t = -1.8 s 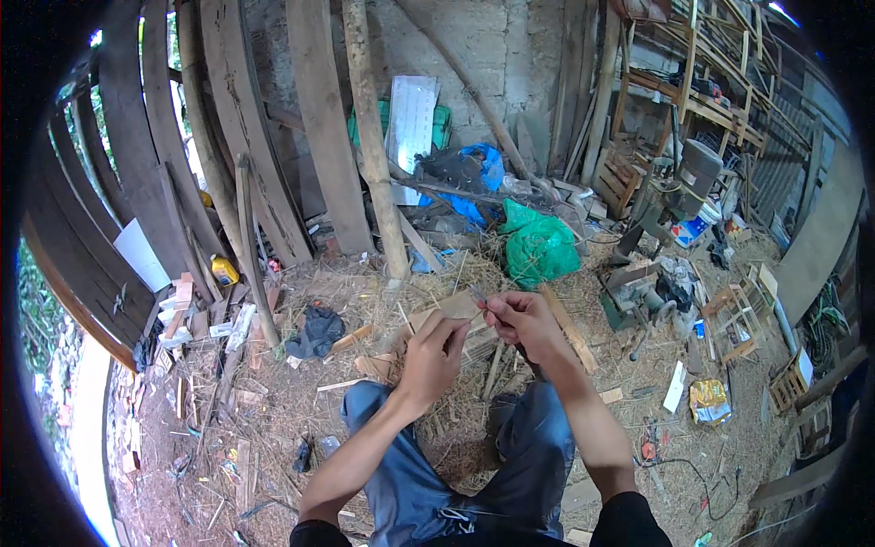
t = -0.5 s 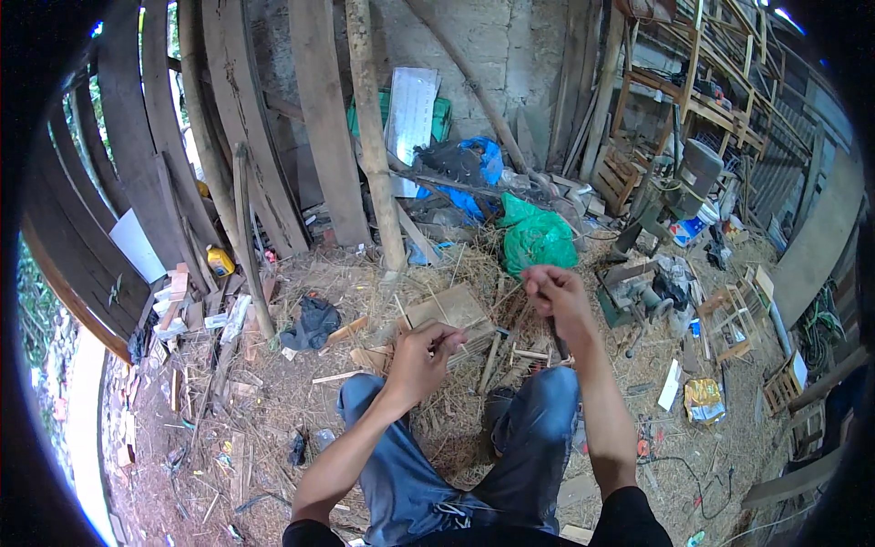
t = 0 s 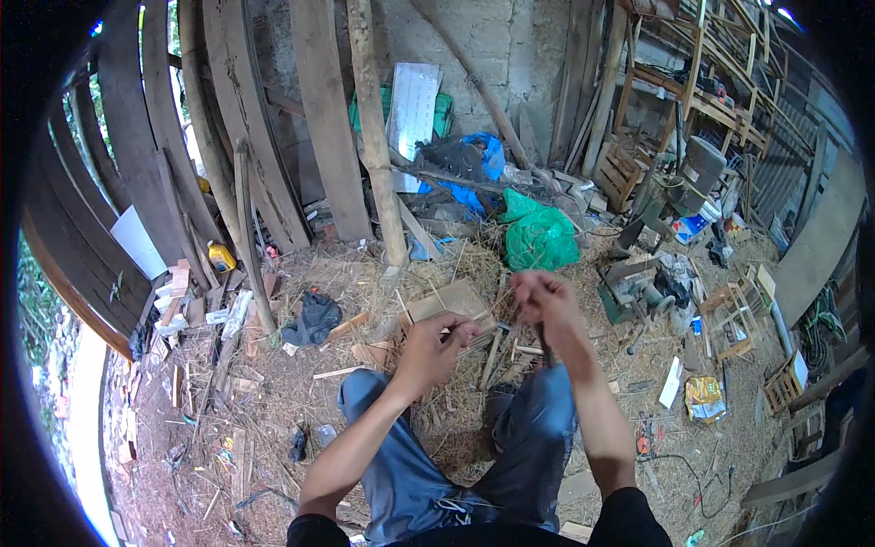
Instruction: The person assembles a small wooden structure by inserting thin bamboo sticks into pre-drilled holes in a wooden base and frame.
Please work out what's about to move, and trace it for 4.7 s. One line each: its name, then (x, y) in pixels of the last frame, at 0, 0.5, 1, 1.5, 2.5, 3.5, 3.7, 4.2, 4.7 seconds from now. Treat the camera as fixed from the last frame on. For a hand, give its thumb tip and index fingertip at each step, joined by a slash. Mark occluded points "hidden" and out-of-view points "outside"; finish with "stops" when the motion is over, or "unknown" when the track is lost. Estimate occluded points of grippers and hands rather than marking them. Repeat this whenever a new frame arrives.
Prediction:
small knife with dark handle: (537, 323) (529, 325) (575, 299) (570, 301) (510, 264) (489, 294) (473, 275) (490, 282) (481, 287)
thin bamboo stick: (489, 312) (480, 321) (471, 319) (473, 323) (437, 288) (451, 215) (461, 275) (472, 287) (470, 290)
left hand: (470, 329)/(472, 329) (462, 329)/(464, 329) (435, 340)/(437, 340) (431, 340)/(432, 341) (398, 305)/(396, 300) (450, 263)/(450, 261) (450, 282)/(451, 278) (462, 296)/(459, 293) (458, 298)/(456, 294)
right hand: (525, 277)/(515, 284) (509, 289)/(499, 295) (564, 258)/(554, 258) (557, 251)/(546, 255) (493, 262)/(490, 257) (485, 262)/(478, 261) (467, 264)/(461, 268) (480, 270)/(482, 285) (473, 282)/(476, 293)

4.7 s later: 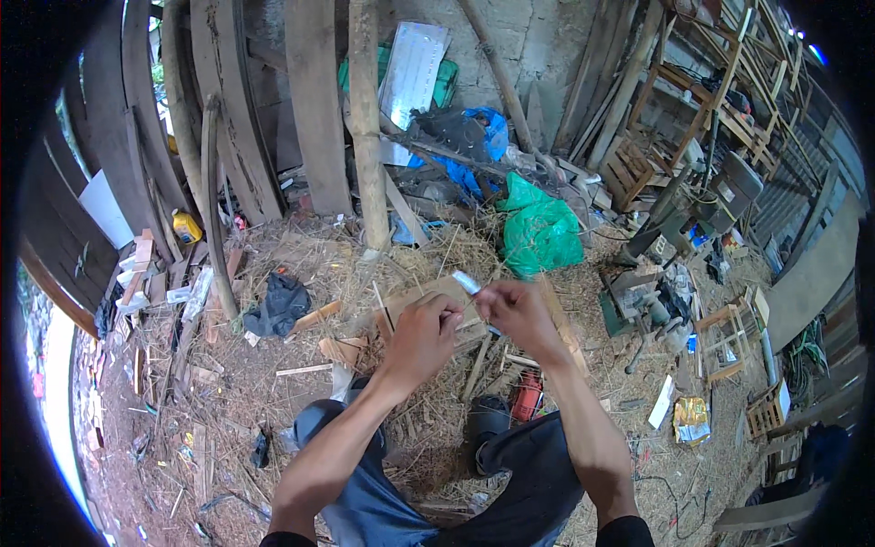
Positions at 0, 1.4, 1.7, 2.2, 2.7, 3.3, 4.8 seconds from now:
small knife with dark handle: (489, 304) (510, 314) (500, 317) (532, 313) (497, 316) (479, 316) (514, 309)
right hand: (479, 296)/(482, 310) (497, 275)/(488, 279) (484, 287)/(471, 288) (512, 273)/(507, 285) (483, 289)/(484, 305) (468, 299)/(468, 312) (502, 267)/(489, 271)

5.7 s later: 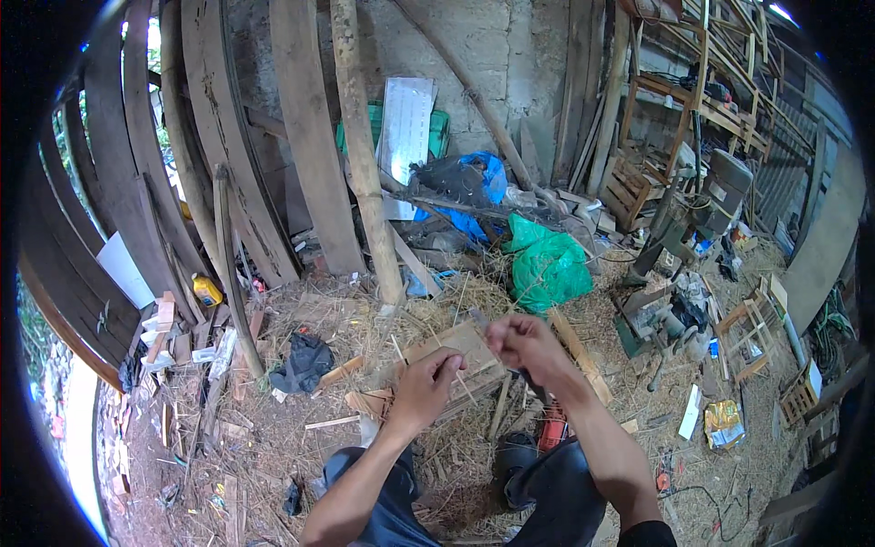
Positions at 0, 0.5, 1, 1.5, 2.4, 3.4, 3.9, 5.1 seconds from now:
small knife with dark handle: (515, 361) (509, 362) (564, 342) (533, 352) (550, 345) (507, 362) (510, 355) (525, 341)
thin bamboo stick: (477, 351) (476, 342) (488, 341) (487, 339) (494, 338) (469, 350) stops
right hand: (494, 331)/(490, 337) (490, 329)/(486, 337) (554, 292)/(548, 294) (512, 314)/(509, 322) (529, 299)/(526, 309) (486, 336)/(481, 339) (494, 324)/(490, 330) (512, 311)/(507, 323)

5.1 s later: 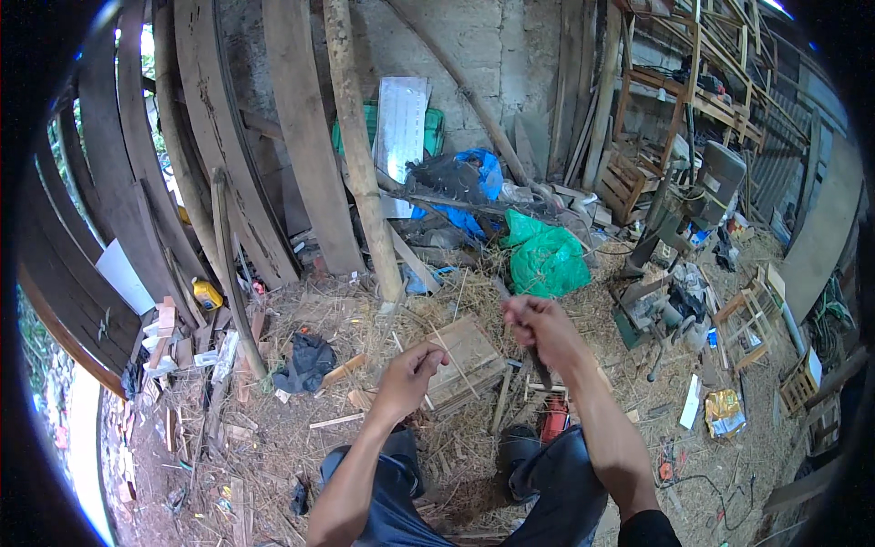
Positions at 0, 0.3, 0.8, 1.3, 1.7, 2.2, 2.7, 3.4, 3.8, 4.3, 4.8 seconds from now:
small knife with dark handle: (525, 332) (502, 348) (511, 344) (501, 344) (509, 345) (556, 337) (536, 309) (530, 390) (519, 422) (496, 435) (517, 436)
thin bamboo stick: (476, 338) (470, 342) (480, 344) (474, 345) (475, 348) (485, 343) (474, 331) (481, 409) (482, 419) (477, 428) (482, 430)
left hand: (442, 354)/(446, 358) (451, 355)/(453, 359) (461, 354)/(463, 354) (455, 355)/(456, 360) (455, 354)/(456, 361) (446, 364)/(448, 369) (454, 353)/(458, 356) (451, 427)/(455, 427) (464, 442)/(471, 434) (466, 438)/(465, 431) (466, 451)/(462, 443)
right hand: (512, 304)/(507, 316) (484, 322)/(482, 332) (492, 319)/(493, 330) (485, 318)/(490, 331) (490, 315)/(490, 329) (540, 291)/(535, 300) (523, 291)/(509, 290) (521, 338)/(500, 340) (502, 378)/(485, 388) (488, 424)/(476, 422) (501, 416)/(493, 418)

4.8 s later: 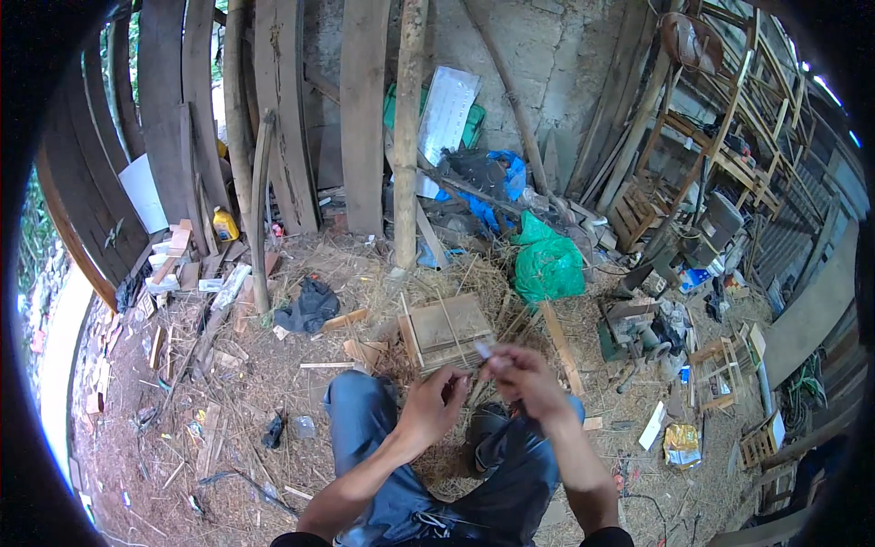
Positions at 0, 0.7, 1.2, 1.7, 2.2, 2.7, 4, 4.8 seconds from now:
small knife with dark handle: (507, 377) (513, 374) (542, 361) (501, 372) (553, 365) (538, 356) (519, 363) (537, 355)
thin bamboo stick: (480, 368) (488, 365) (489, 357) (479, 360) (497, 366) (478, 351) (491, 353) (478, 342)
left hand: (463, 384)/(461, 377) (472, 383)/(473, 374) (458, 372)/(461, 367) (466, 370)/(471, 370) (467, 385)/(472, 386) (443, 365)/(452, 370) (473, 366)/(473, 359) (438, 354)/(444, 357)
right hand: (498, 357)/(490, 359) (504, 355)/(504, 361) (535, 324)/(527, 320) (498, 351)/(492, 357) (540, 328)/(532, 335) (527, 321)/(519, 314) (517, 326)/(511, 333) (528, 322)/(520, 316)

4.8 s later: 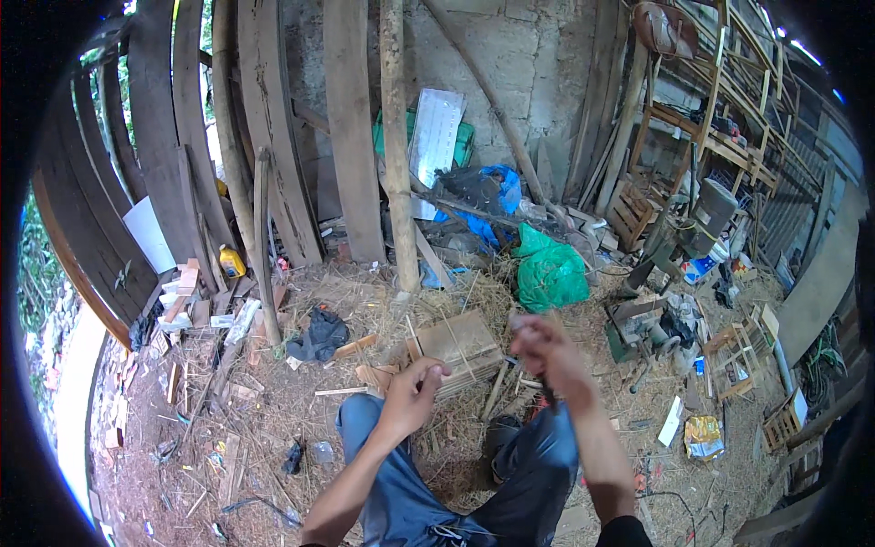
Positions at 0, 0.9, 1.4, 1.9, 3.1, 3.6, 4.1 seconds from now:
small knife with dark handle: (536, 364) (527, 368) (561, 360) (500, 359) (526, 312) (492, 332) (526, 337)
thin bamboo stick: (476, 357) (488, 362) (491, 361) (465, 342) (486, 313) (472, 309) (487, 324)
left hand: (438, 371)/(444, 374) (465, 384)/(470, 377) (445, 390)/(449, 382) (459, 332)/(460, 328) (473, 323)/(474, 324) (465, 314)/(469, 316) (473, 333)/(471, 330)
right hand: (524, 333)/(516, 328) (512, 339)/(510, 347) (553, 315)/(548, 320) (473, 348)/(475, 343) (514, 283)/(515, 290) (479, 303)/(471, 304) (510, 302)/(505, 310)

